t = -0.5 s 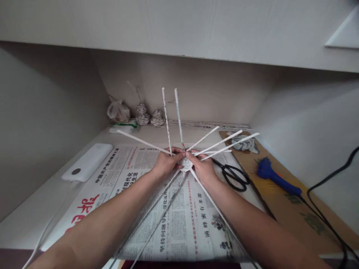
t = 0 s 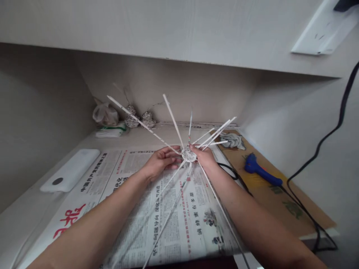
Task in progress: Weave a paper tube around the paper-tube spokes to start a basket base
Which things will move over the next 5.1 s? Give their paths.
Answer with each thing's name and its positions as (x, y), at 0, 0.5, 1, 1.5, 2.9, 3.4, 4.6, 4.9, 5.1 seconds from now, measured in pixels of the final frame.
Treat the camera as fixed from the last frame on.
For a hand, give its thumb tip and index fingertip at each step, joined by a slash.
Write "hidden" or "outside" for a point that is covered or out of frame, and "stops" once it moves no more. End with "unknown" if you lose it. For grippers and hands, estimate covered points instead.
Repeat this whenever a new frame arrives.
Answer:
woven paper-tube basket base with spokes: (188, 155) (181, 163) (177, 164) (177, 165) (177, 165) (176, 164) (174, 156) (177, 158) (178, 159)
left hand: (179, 159)/(180, 148) (179, 158)/(176, 156) (178, 155)/(174, 155) (179, 157)/(176, 152) (179, 156)/(173, 155) (178, 155)/(170, 158) (172, 149)/(168, 151) (174, 153)/(171, 151) (176, 154)/(173, 152)
right hand: (189, 145)/(190, 147) (180, 152)/(181, 153) (177, 155)/(177, 154) (177, 158)/(177, 159) (179, 154)/(180, 156) (178, 153)/(178, 157) (177, 152)/(178, 159) (180, 158)/(177, 154) (179, 154)/(178, 154)

